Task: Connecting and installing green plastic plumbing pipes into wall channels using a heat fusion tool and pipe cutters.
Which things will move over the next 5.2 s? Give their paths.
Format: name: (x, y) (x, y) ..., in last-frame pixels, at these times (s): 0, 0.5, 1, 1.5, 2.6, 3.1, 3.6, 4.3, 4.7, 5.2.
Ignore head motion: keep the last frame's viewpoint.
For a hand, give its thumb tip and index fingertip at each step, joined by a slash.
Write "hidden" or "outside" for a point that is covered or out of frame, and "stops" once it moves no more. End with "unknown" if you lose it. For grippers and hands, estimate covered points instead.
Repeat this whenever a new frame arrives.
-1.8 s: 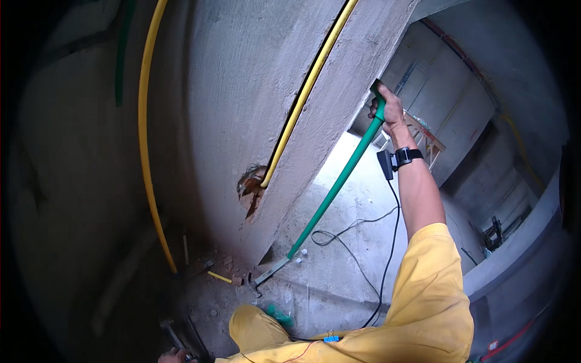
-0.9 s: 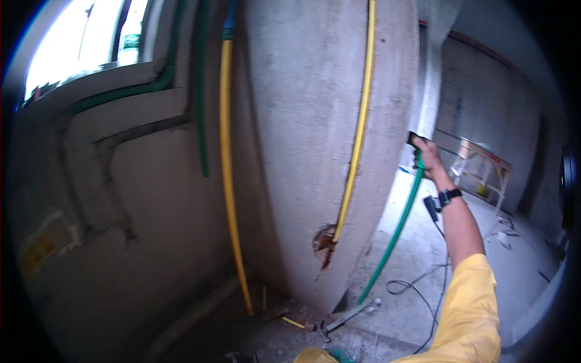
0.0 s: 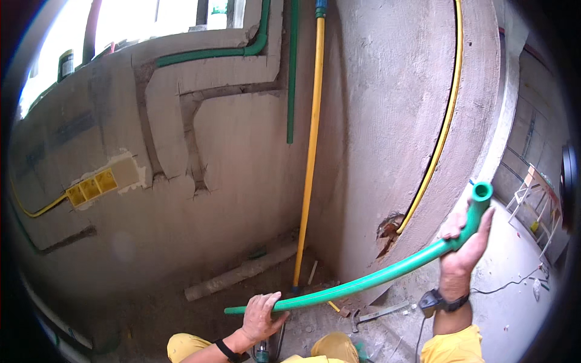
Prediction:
green pipe with elbow fitting: (363, 283) (336, 275) (339, 274) (340, 276) (269, 300) (212, 290) (215, 274) (223, 217) (223, 204) (213, 208)
heat fusion tool: (262, 349) (262, 349) (262, 349) (262, 349) (262, 349) (262, 349) (264, 352) (340, 317) (358, 313) (338, 309)
left hand: (287, 315)/(281, 294) (259, 314)/(262, 303) (260, 310)/(263, 301) (260, 309)/(263, 298) (261, 308)/(260, 292) (201, 303)/(199, 288) (198, 287)/(195, 284) (204, 229)/(204, 221) (199, 217)/(199, 206) (190, 224)/(189, 213)
right hand: (495, 208)/(470, 201) (339, 300)/(324, 295) (325, 291)/(322, 297) (324, 286)/(318, 298) (322, 295)/(318, 292) (296, 360)/(297, 358) outside (350, 356)/(357, 354) (367, 348)/(373, 348) (335, 338)/(340, 340)

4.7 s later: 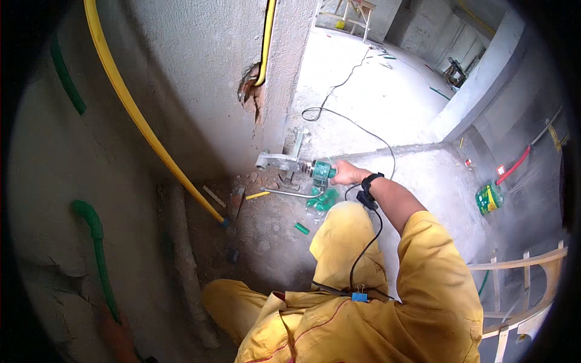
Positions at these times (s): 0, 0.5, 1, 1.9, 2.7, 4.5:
green pipe with elbow fitting: (102, 268) (104, 285) (77, 268) (94, 344) (93, 347) hidden
heat fusion tool: (307, 168) (275, 189) (268, 189) hidden hidden hidden
left hand: (114, 311)/(100, 304) (124, 326)/(109, 322) (109, 327)/(99, 325) (104, 350)/(85, 339) (106, 356)/(87, 348) unknown
right hand: (332, 183)/(333, 178) (295, 209)/(299, 206) (431, 150)/(421, 146) unknown

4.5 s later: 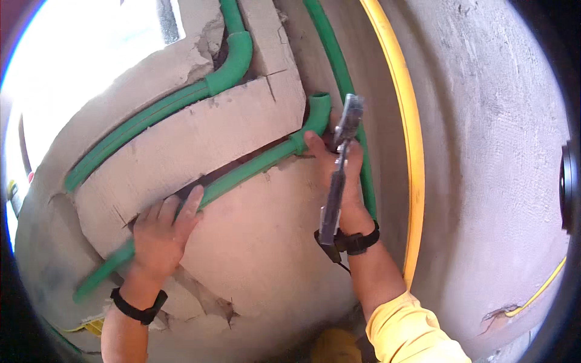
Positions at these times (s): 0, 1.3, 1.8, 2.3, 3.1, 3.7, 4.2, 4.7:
green pipe with elbow fitting: (218, 188) (177, 204) (177, 204) (246, 324) (242, 318) (256, 305) (278, 289) (267, 314)
black pipe cutter: (340, 159) (367, 150) (367, 196) (309, 329) (256, 327) (252, 331) (244, 342) (263, 331)
left hand: (196, 219)/(197, 188) (171, 223)/(161, 203) (172, 222)/(160, 203) (226, 346)/(215, 333) (236, 335)/(224, 325) (243, 340)/(227, 323) (237, 337)/(213, 317) (245, 339)/(220, 323)
right hand: (307, 142)/(324, 120) (322, 118)/(343, 105) (321, 156)/(335, 140) (312, 343)/(315, 333) (263, 335)/(255, 314) (261, 339)/(249, 318) (265, 347)/(253, 313) (260, 341)/(256, 317)

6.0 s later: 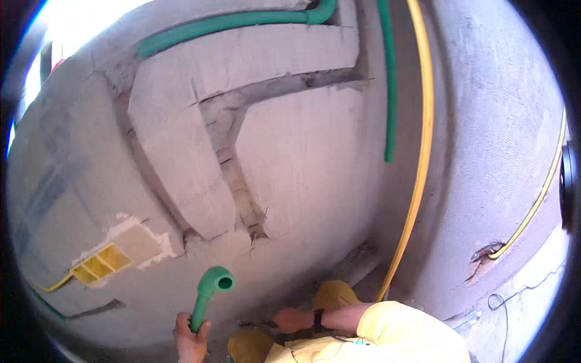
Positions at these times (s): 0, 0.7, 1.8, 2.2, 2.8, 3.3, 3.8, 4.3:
green pipe with elbow fitting: (203, 298) (303, 88) (309, 82) (289, 91) (298, 94) (304, 87) (310, 91) (361, 213)
black pipe cutter: (261, 324) (385, 137) (380, 136) (387, 146) (394, 146) (403, 143) (399, 148) (408, 140)
long straight green pipe: (391, 82) (382, 39) (379, 60) (377, 51) (380, 48) (381, 69) (382, 53) (384, 32)
left hand: (208, 325)/(193, 318) (303, 96)/(312, 72) (323, 88)/(336, 71) (355, 85)/(356, 65) (362, 86)/(363, 64) (386, 83)/(374, 60) (389, 86)/(376, 61) (383, 88)/(370, 60)
right hand: (275, 332)/(281, 325) (375, 146)/(382, 142) (369, 144)/(374, 144) (371, 150)/(373, 151) (371, 147)/(374, 146) (379, 147)/(384, 145) (380, 149)/(385, 147) (403, 140)/(388, 147)

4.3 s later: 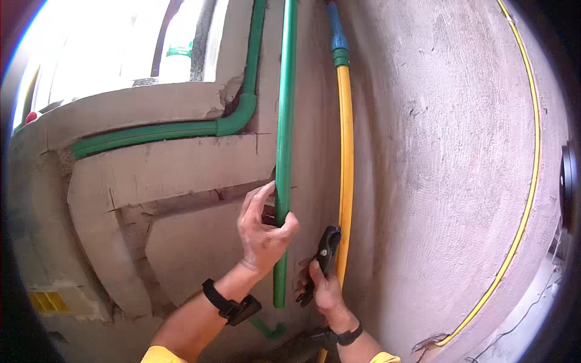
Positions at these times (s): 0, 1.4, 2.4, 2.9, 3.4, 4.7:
black pipe cutter: (322, 259) outside (298, 188) (278, 191) (284, 189) (272, 194)
long straight green pipe: (285, 154) (261, 135) (293, 154) (261, 143) (234, 156) (233, 153)
left hand: (287, 214)/(275, 183) (244, 220)/(233, 183) (274, 215)/(258, 181) (240, 185)/(253, 181) (229, 174)/(229, 195) (223, 170)/(233, 191)
right hand: (314, 261)/(301, 265) outside (314, 206)/(315, 194) (296, 203)/(287, 197) (314, 216)/(309, 183) (286, 215)/(306, 203)

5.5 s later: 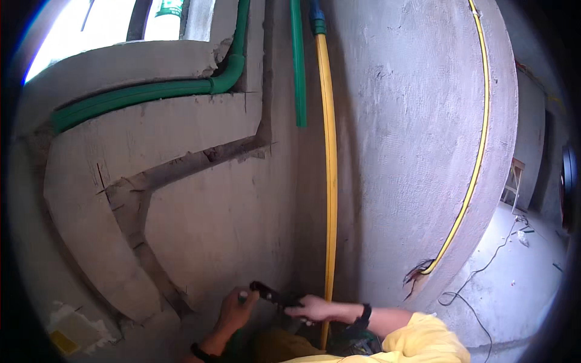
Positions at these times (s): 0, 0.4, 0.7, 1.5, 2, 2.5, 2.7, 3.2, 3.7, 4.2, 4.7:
yellow pole with blue and red tip: (331, 168) (326, 248) (322, 274) (330, 127) (322, 95) (321, 95) (317, 97) (315, 104) (336, 121) (333, 145) (329, 167)
left hand: (258, 285)/(251, 283) outside outside (257, 185)/(254, 166) (311, 14)/(306, 9) (314, 8)/(308, 11) (311, 7)/(303, 11) (303, 9)/(300, 13) (262, 295)/(262, 290) (215, 335)/(218, 332) (226, 350)/(229, 347)
right hand: (288, 299)/(301, 303) (293, 359)/(296, 359) (300, 359)/outside (322, 294)/(326, 292) (316, 302)/(321, 298) (310, 305)/(319, 300) (310, 305)/(319, 300) (308, 301)/(318, 297) (320, 290)/(320, 291) (333, 277)/(326, 283) (337, 258)/(327, 263)

